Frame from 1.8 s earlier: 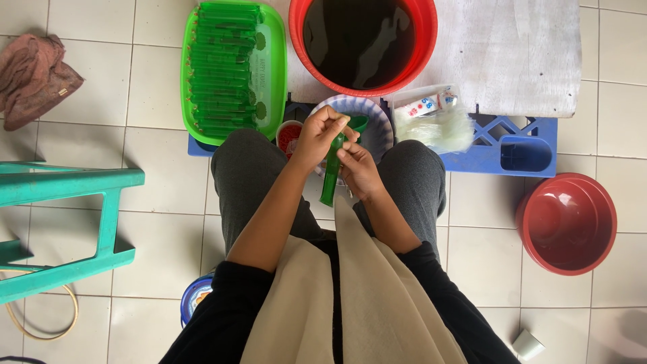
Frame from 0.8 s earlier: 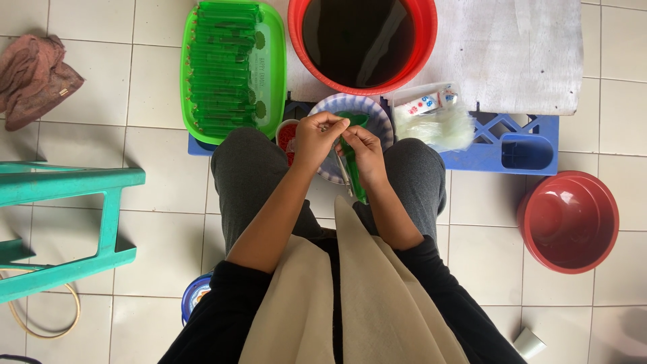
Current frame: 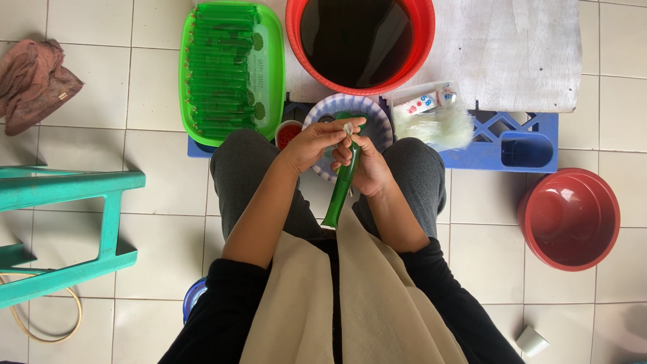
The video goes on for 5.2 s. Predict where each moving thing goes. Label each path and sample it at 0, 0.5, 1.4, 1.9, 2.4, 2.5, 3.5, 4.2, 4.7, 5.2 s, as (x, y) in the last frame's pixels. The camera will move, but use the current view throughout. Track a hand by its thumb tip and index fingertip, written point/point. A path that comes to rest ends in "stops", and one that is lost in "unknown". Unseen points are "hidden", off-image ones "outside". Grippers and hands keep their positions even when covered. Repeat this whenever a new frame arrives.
green liquid-filled plastic tube: (342, 184) (336, 177) (360, 167) (360, 165) (352, 159) (350, 157) (345, 138) (372, 208) (425, 163) (377, 198)
left hand: (346, 136)/(353, 145) (337, 120)/(336, 125) (347, 139)/(349, 139) (347, 141)/(349, 142) (344, 131)/(341, 138) (345, 128)/(342, 134) (343, 105)/(341, 104) (377, 149)/(378, 151) (370, 127)/(371, 125) (369, 128)/(371, 127)
right hand: (352, 136)/(346, 145) (338, 139)/(327, 136) (356, 142)/(354, 115) (354, 142)/(359, 107) (347, 136)/(343, 117) (350, 133)/(345, 119) (388, 112)/(385, 105) (364, 145)/(367, 142) (372, 131)/(373, 139) (379, 140)/(378, 142)

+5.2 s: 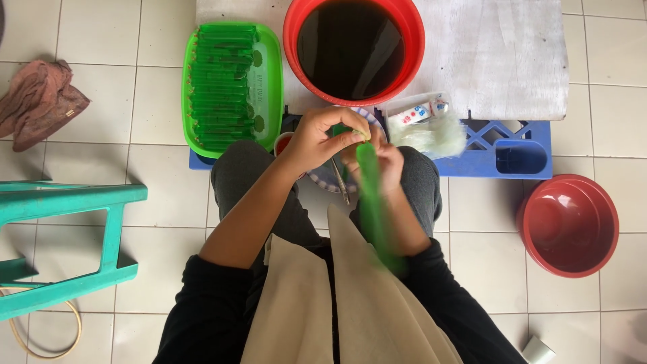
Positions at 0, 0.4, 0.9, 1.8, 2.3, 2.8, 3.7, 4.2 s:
green liquid-filled plastic tube: (374, 202) (394, 130) (366, 133) (337, 146) (325, 156) (343, 165) (346, 171) (337, 164)
small red rubber band: hidden (372, 116) (381, 118) (344, 124) hidden hidden hidden hidden
left hand: (365, 134)/(366, 134) (355, 121)/(356, 119) (365, 133)/(369, 131) (342, 123)/(341, 120) (338, 126)/(335, 124) (333, 134)/(343, 137) (334, 160)/(337, 165) (329, 146)/(327, 152)
right hand: (375, 147)/(375, 149) (378, 124)/(381, 114) (380, 122)/(404, 96) (332, 140)/(363, 90) (326, 135)/(350, 91) (332, 149)/(332, 112) (344, 164)/(340, 163) (337, 147)/(340, 149)

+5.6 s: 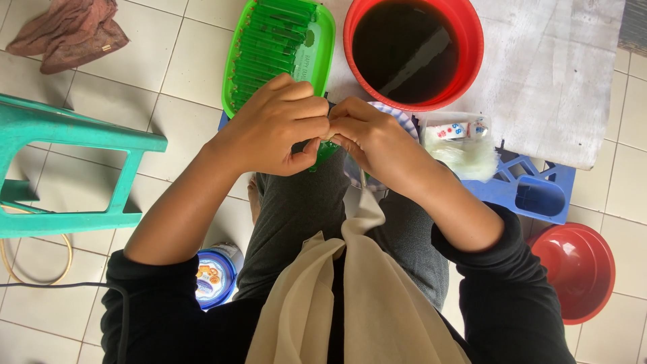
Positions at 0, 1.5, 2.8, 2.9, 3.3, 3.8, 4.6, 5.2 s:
green liquid-filled plastic tube: (321, 153) (329, 159) (329, 146) (330, 144) (331, 139) (319, 157) (316, 151) (321, 157)
small red rubber band: hidden hidden (338, 138) (338, 137) (337, 133) (342, 139) (342, 124) (338, 143)
left hand: (318, 136)/(306, 140) (330, 150)/(335, 141) (349, 146)/(340, 130) (349, 145)/(338, 119) (344, 143)/(338, 108) (337, 138)/(327, 121) (341, 144)/(331, 135) (341, 156)/(320, 134)
right hand: (327, 137)/(321, 138) (336, 143)/(336, 140) (343, 135)/(338, 127) (343, 136)/(336, 131) (343, 132)/(340, 130) (352, 132)/(354, 134) (341, 129)/(348, 98) (342, 132)/(351, 95)

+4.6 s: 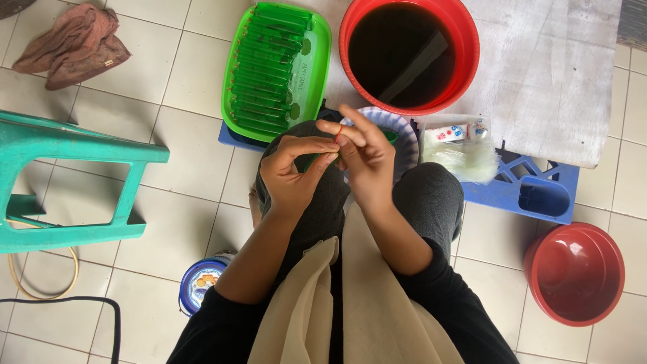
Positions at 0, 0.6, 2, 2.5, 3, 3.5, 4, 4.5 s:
green liquid-filled plastic tube: (313, 160) (319, 165) (316, 174) (313, 177) (313, 174) stops
small red rubber band: (339, 132) (335, 151) (324, 165) (309, 169) (308, 152) (313, 156) (317, 143) (325, 151)
left hand: (338, 152)/(327, 144) (338, 164)/(317, 142) (319, 160)/(318, 167) (311, 177)/(281, 181) (300, 158)/(321, 150) (315, 158)/(327, 153) (330, 143)/(331, 136) (331, 152)/(331, 143)
right hand: (338, 136)/(343, 106) (339, 139)/(347, 102) (326, 170)/(335, 149) (317, 173)/(329, 170) (319, 164)/(329, 156) (318, 165)/(331, 158) (323, 155)/(337, 161) (326, 157)/(340, 157)

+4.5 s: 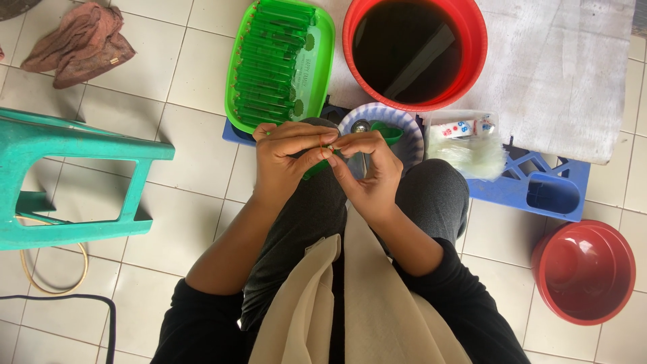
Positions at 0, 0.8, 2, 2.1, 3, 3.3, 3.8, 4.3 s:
green liquid-filled plastic tube: (316, 167) (311, 169) (309, 161) (309, 162) (303, 133) (328, 121) (312, 48) (298, 42)
small red rubber band: (327, 147) hidden (314, 143) (313, 143) hidden hidden hidden hidden
left hand: (333, 148)/(333, 138) (334, 151)/(323, 152) (326, 149)/(320, 130) (325, 152)/(319, 133) (245, 105)/(253, 100) (295, 105)/(276, 101) (306, 43)/(278, 48) (293, 42)/(271, 48)
right hand: (328, 153)/(342, 153) (317, 159)/(331, 148) (310, 152)/(323, 144) (309, 154)/(322, 144) (342, 154)/(339, 140) (356, 131)/(363, 134) (344, 62)/(346, 62) (330, 52)/(329, 43)

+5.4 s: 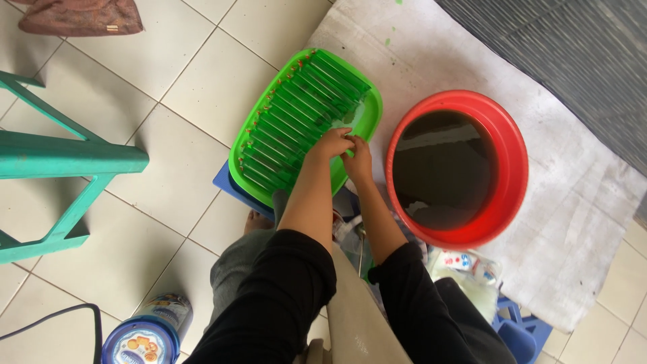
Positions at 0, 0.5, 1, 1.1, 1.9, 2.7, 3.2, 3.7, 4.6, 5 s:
green plastic funnel: (383, 252) (383, 252) (383, 252) (383, 252) (383, 252) (383, 252) (383, 252) (381, 246) (443, 284) (433, 285)
empty clear plastic sleeve: hidden hidden (336, 231) (338, 241) (337, 250) (375, 218) (360, 217) (357, 221) (387, 267) (392, 284)
left hand: (356, 146)/(352, 130) (344, 197)/(352, 184) (331, 247)/(337, 240) (329, 254)/(334, 247) (334, 235)/(335, 242) (350, 225)/(355, 203) (362, 220)/(361, 221) (352, 221)/(349, 224) (381, 259)/(373, 269) (390, 273)/(377, 290)
right hand: (341, 151)/(346, 135) (365, 230)/(366, 223) (344, 265)/(344, 251) (346, 263)/(347, 252) (336, 254)/(338, 243) (375, 251)/(384, 249) (360, 244)/(370, 234) (353, 251)/(371, 231) (437, 268)/(436, 264) (430, 267)/(429, 262)

